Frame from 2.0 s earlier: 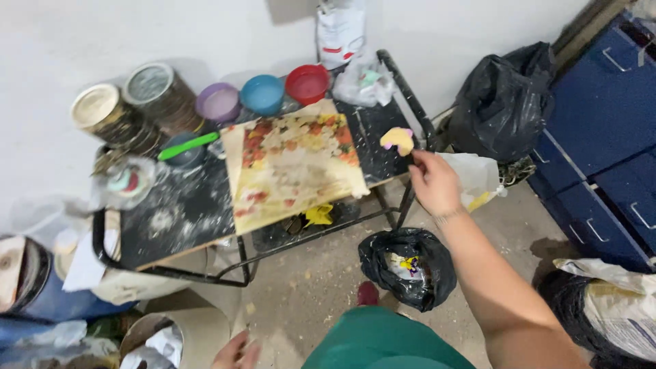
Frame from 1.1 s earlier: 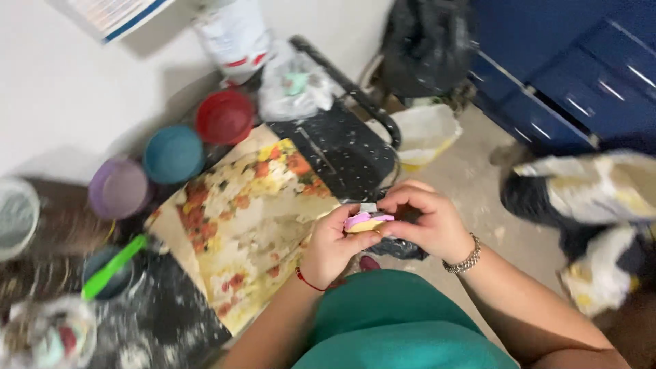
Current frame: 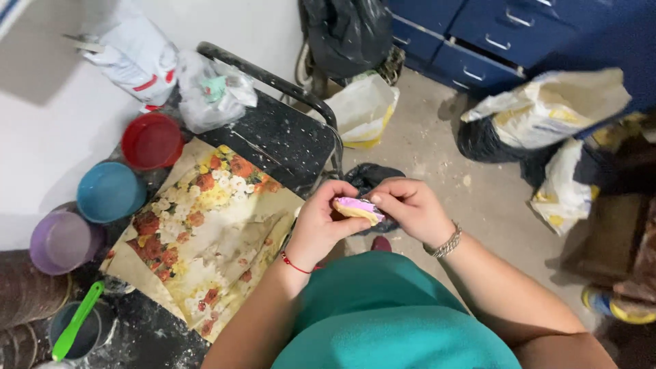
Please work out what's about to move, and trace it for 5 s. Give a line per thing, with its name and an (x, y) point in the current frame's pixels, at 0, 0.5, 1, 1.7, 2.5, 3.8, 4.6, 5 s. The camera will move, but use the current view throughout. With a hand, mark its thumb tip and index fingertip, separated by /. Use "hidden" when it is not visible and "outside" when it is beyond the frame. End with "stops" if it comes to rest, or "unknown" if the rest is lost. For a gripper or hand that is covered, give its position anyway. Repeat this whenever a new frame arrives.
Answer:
pink horseshoe-shaped dental impression: (358, 206) (298, 212) (243, 247) (261, 205) (241, 169) stops
yellow horseshoe-shaped plaster cast: (354, 212) (295, 219) (243, 255) (212, 236) (254, 210) (372, 225) (364, 218) (340, 226)
left hand: (371, 225)/(354, 193) (330, 228)/(293, 187) (277, 263)/(236, 224) (234, 272)/(207, 228) (273, 225)/(255, 207) (371, 229)/(372, 200) (368, 232)/(355, 196) (351, 239)/(335, 208)
right hand: (369, 198)/(369, 206) (311, 199)/(319, 213) (257, 235)/(269, 242) (279, 183)/(276, 199) (265, 172)/(265, 173) (383, 220)/(368, 207) (394, 184)/(404, 193) (362, 218)/(390, 227)

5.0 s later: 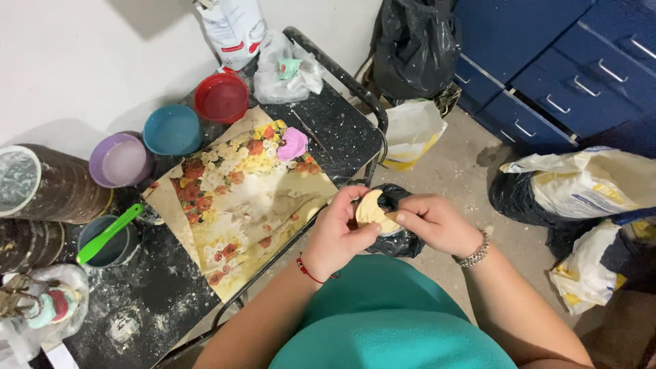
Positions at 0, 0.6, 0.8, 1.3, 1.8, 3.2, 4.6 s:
yellow horseshoe-shaped plaster cast: (373, 212) (367, 221) (367, 224) hidden hidden hidden hidden
pink rounded dental impression: hidden hidden hidden hidden hidden outside (596, 164)
yellow rounded plaster cast: hidden hidden hidden hidden hidden outside (591, 175)
left hand: (378, 229)/(371, 197) (366, 225)/(364, 197) (368, 227)/(367, 200) (247, 218)/(232, 198) (239, 228)/(233, 228) (632, 53)/(637, 41) (594, 181)/(599, 151)
right hand: (394, 213)/(418, 230) (392, 218)/(399, 246) (395, 224)/(398, 247) (404, 209)/(386, 186) (372, 195)/(367, 183) outside (595, 169)/(573, 159)

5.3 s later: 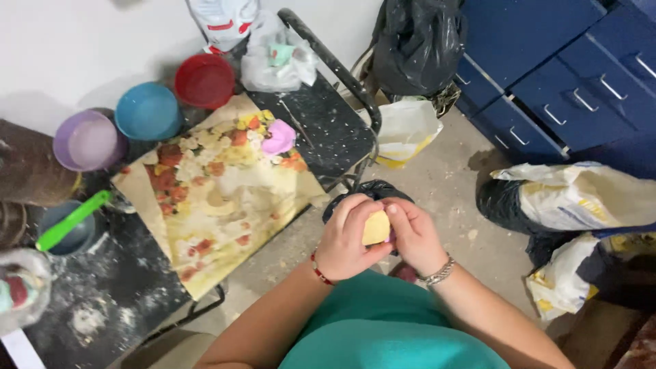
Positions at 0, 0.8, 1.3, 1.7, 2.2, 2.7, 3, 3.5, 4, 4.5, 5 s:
pink rounded dental impression: (390, 234) (408, 214) (433, 223) (427, 208) (401, 201) (436, 214) (458, 242) (462, 246) (466, 250) (459, 209) (426, 209)
yellow rounded plaster cast: (375, 228) (395, 222) (429, 233) (424, 216) (404, 208) (437, 222) (444, 231) (442, 233) (450, 235) (444, 219) (417, 222)
left hand: (390, 238)/(380, 202) (408, 253)/(402, 206) (432, 257)/(425, 223) (431, 219)/(420, 198) (402, 211)/(388, 193) (435, 226)/(428, 198) (456, 254)/(460, 198) (451, 263)/(450, 212) (461, 260)/(460, 221) (455, 253)/(450, 184) (438, 231)/(423, 194)
right hand: (392, 205)/(376, 204) (409, 230)/(406, 215) (456, 223)/(434, 221) (433, 219)/(432, 219) (444, 213)/(433, 202) (463, 221)/(431, 209) (457, 215)/(433, 225) (455, 222)/(433, 208) (468, 236)/(443, 214) (462, 228)/(451, 193) (443, 220)/(423, 197)

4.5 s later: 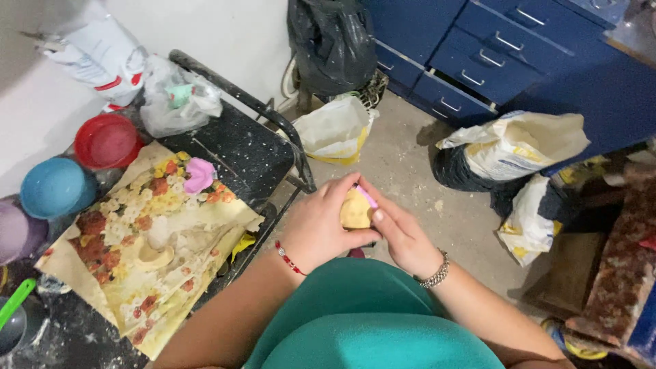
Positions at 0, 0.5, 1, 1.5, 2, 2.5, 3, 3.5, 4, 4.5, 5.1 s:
yellow horseshoe-shaped plaster cast: (153, 256) (153, 256) (153, 256) (153, 256) (153, 256) (153, 256) (153, 256) (153, 256) (153, 256) (153, 256) (166, 248)
pink rounded dental impression: (366, 197) (337, 205) (318, 216) (251, 231) (296, 220) (332, 262) (383, 258) (365, 254) (287, 230) (225, 211) (229, 206)
yellow rounded plaster cast: (355, 210) (331, 220) (312, 236) (217, 260) (174, 233) (292, 235) (322, 210) (328, 206) (313, 209) (211, 287) (86, 292)
left hand: (374, 238)/(354, 175) (355, 222)/(329, 193) (334, 231)/(312, 209) (260, 260)/(236, 219) (167, 222)/(211, 200) (296, 215)/(322, 211) (331, 199)/(338, 189) (328, 198)/(327, 193) (324, 214)/(320, 191) (234, 285)/(213, 263) (124, 295)/(99, 271)
right hand: (375, 212)/(361, 182) (358, 210)/(339, 193) (339, 217)/(319, 203) (279, 216)/(267, 203) (309, 203)/(300, 199) (305, 244)/(317, 248) (357, 225)/(357, 229) (345, 218)/(344, 235) (349, 215)/(366, 215) (234, 202)/(234, 194) (185, 257)/(185, 242)

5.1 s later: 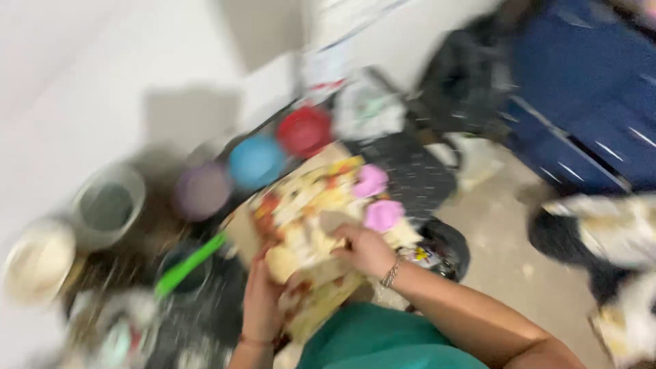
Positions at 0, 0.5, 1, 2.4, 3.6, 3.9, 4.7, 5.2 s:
yellow horseshoe-shaped plaster cast: (328, 241) outside outside outside outside outside hidden hidden
yellow rounded plaster cast: (280, 263) (533, 347) outside outside outside outside hidden hidden
left hand: (298, 275)/(277, 246) (524, 337)/(527, 327) outside outside outside outside outside/(456, 346) unknown
right hand: (332, 253)/(332, 238) outside outside outside outside outside outside (630, 45)/(649, 37)

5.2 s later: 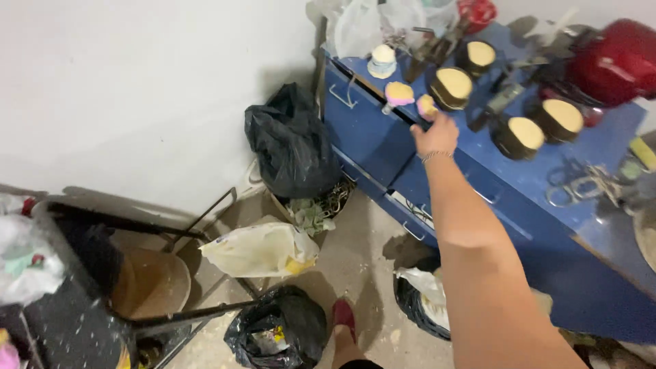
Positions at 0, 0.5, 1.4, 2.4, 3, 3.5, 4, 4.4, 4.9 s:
pink impression with metal tray and plaster cast: (427, 107) (307, 160) hidden outside hidden hidden hidden hidden hidden
right hand: (414, 126)/(431, 118) (347, 182)/(353, 176) outside outside outside outside outside outside outside

